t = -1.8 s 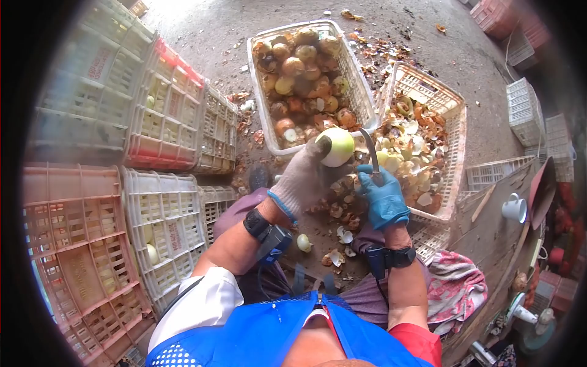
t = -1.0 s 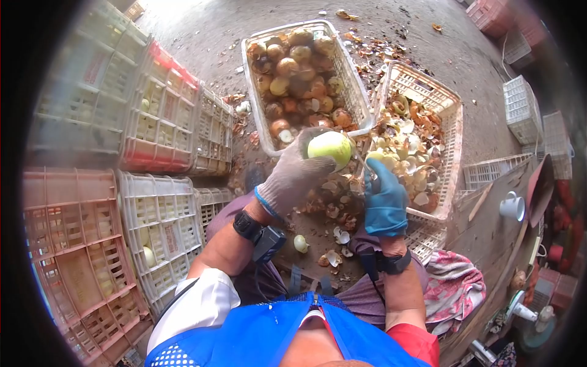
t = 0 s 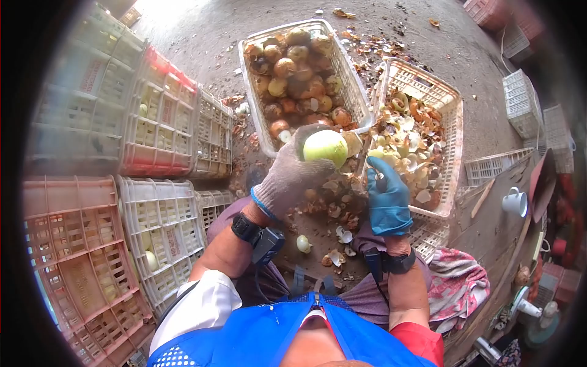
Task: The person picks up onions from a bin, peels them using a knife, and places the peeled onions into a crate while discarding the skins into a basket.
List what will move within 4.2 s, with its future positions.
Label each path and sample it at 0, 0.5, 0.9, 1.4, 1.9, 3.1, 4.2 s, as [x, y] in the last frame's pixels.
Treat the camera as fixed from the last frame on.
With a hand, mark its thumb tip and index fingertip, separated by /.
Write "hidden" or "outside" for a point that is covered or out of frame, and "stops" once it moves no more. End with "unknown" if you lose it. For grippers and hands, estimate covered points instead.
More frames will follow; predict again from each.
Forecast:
pale green peeled onion: [326, 149] [326, 149] [327, 154] [342, 161] [346, 164] [339, 156] [300, 131]
curved knife: [366, 158] [350, 175] [353, 173] [400, 151] [400, 155] [407, 159] [368, 170]
left hand: [334, 163]/[326, 133] [332, 159]/[325, 135] [332, 159]/[331, 139] [345, 175]/[342, 139] [351, 177]/[348, 145] [342, 169]/[342, 139] [316, 146]/[291, 115]
right hand: [369, 182]/[371, 160] [371, 184]/[365, 157] [377, 179]/[372, 156] [367, 166]/[365, 160] [384, 166]/[383, 162] [405, 167]/[411, 155] [376, 178]/[381, 181]

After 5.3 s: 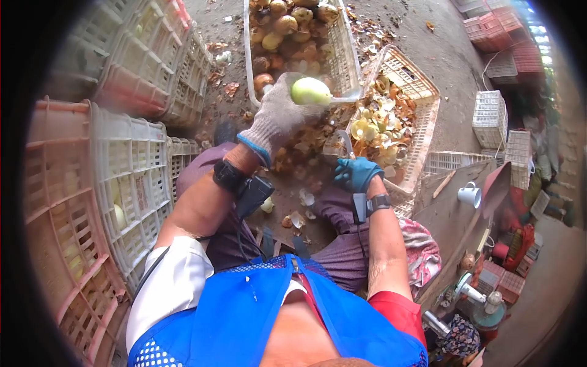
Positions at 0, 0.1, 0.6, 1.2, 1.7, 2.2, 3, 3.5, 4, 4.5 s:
pale green peeled onion: [311, 93] [310, 91] [322, 101] [331, 105] [329, 109] [330, 114] [326, 119] stops
curved knife: [349, 148] [351, 147] [381, 131] [349, 135] [349, 137] [346, 135] [342, 137] [347, 140] [343, 137] [369, 136]
left hand: [321, 108]/[302, 81] [322, 105]/[302, 79] [333, 121]/[322, 84] [344, 127]/[333, 84] [335, 132]/[333, 86] [335, 134]/[334, 90] [334, 138]/[331, 103] [335, 137]/[330, 94] [333, 138]/[333, 99] [334, 136]/[324, 100]
right hand: [338, 161]/[336, 168] [342, 159]/[338, 169] [364, 147]/[363, 144] [349, 143]/[350, 132] [349, 148]/[348, 137] [355, 151]/[354, 141] [366, 154]/[361, 138] [344, 157]/[340, 149] [351, 152]/[350, 142] [365, 148]/[370, 134]

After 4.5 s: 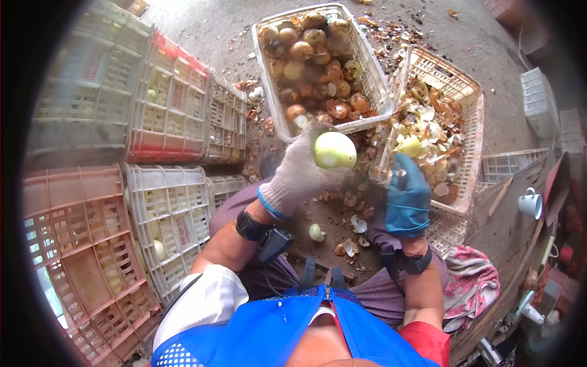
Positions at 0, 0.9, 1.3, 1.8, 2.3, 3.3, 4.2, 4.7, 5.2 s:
pale green peeled onion: [335, 151] [327, 167] [302, 194] hidden hidden hidden hidden hidden hidden
orange-skinned onion: [295, 114] [295, 114] [295, 114] [295, 114] [295, 114] hidden [325, 111] [367, 76] [359, 137]
curved knife: [394, 161] [357, 176] [395, 148] [396, 143] [425, 150] [431, 119] [421, 114] [431, 126] [413, 154]
left hand: [346, 170]/[331, 130] [345, 190]/[324, 140] [281, 179]/[310, 175] unknown
right hand: [392, 174]/[395, 157] [383, 196]/[382, 181] [380, 181]/[377, 176] [380, 173]/[378, 171] [398, 175]/[393, 166] [408, 133]/[404, 128] [402, 127]/[399, 123] [410, 143]/[406, 135] [399, 176]/[400, 160]

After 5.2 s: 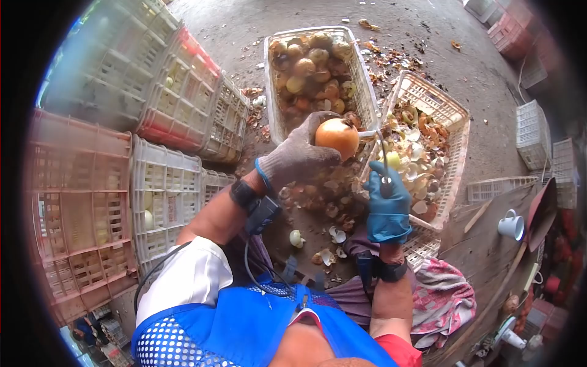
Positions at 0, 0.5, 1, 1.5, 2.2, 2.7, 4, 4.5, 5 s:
orange-skinned onion: [337, 139] [333, 159] [335, 165] [337, 166] [332, 159] [343, 160] [329, 137] [330, 142] [326, 144]
curved knife: [384, 160] [346, 165] [340, 169] [339, 171] [383, 160] [392, 154] [356, 158] [359, 161] [359, 164]
left hand: [342, 155]/[340, 123] [336, 176]/[334, 138] [340, 183]/[340, 147] [343, 185]/[343, 147] [341, 178]/[333, 136] [346, 178]/[344, 131] [312, 119]/[336, 123] [328, 140]/[330, 124] [332, 144]/[326, 117]
right hand: [370, 178]/[373, 164] [369, 180]/[360, 158] [362, 181]/[359, 162] [360, 183]/[360, 170] [366, 179]/[368, 173] [358, 172]/[355, 163] [355, 175]/[353, 164] [356, 181]/[356, 170] [368, 187]/[367, 166]

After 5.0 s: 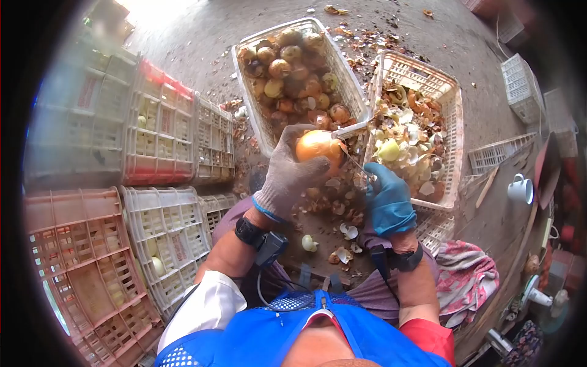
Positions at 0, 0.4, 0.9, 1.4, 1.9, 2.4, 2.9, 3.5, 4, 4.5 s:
orange-skinned onion: [319, 152] [321, 156] [346, 175] [340, 162] [330, 154] [310, 137] [323, 143] stops
curved knife: [358, 165] [358, 166] [396, 152] [435, 163] [366, 167] [369, 180] [362, 171] [358, 160] [371, 152] [358, 158]
left hand: [326, 156]/[313, 124] [321, 160]/[319, 134] [350, 187]/[349, 151] [333, 156]/[347, 145] [345, 175]/[329, 132] [329, 151]/[312, 124] [336, 166]/[319, 124] [348, 162]/[321, 127] stops
right hand: [372, 187]/[368, 165] [341, 200]/[334, 196] [370, 171]/[370, 162] [401, 162]/[407, 145] [364, 191]/[364, 175] [374, 193]/[377, 183] [365, 186]/[364, 165] [372, 178]/[373, 156] [363, 172]/[364, 160] [375, 183]/[372, 158]

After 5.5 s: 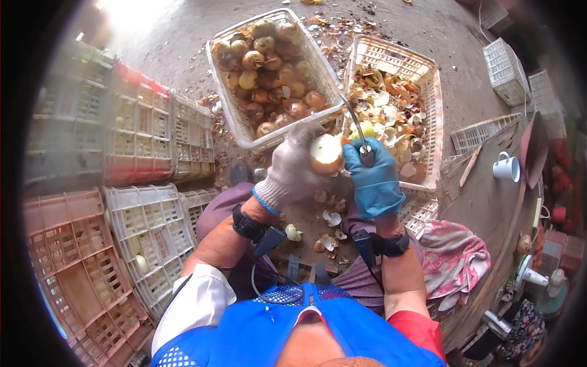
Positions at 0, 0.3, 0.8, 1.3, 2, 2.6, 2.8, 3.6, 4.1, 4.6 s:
orange-skinned onion: [326, 154] [329, 147] [312, 134] [320, 134] [320, 138] [299, 123] [293, 122] [294, 126] [285, 128] [292, 129]
curved knife: [358, 127] [373, 123] [388, 120] [375, 121] [342, 145] [334, 143] [327, 142] [326, 147] [329, 146] [322, 149]
left hand: [334, 172]/[320, 128] [344, 165]/[324, 124] [327, 145]/[316, 122] [316, 136]/[324, 111] [303, 129]/[323, 122] [280, 114]/[303, 110] [275, 113]/[299, 110] [270, 112]/[309, 111] [260, 116]/[299, 114] [267, 116]/[305, 114]
right hand: [347, 147]/[350, 147] [360, 143]/[363, 146] [376, 140]/[380, 143] [342, 146]/[342, 135] [328, 157]/[335, 132] [333, 157]/[336, 151] [328, 160]/[330, 151] [345, 165]/[340, 140] [336, 161]/[334, 142] [349, 163]/[341, 135]

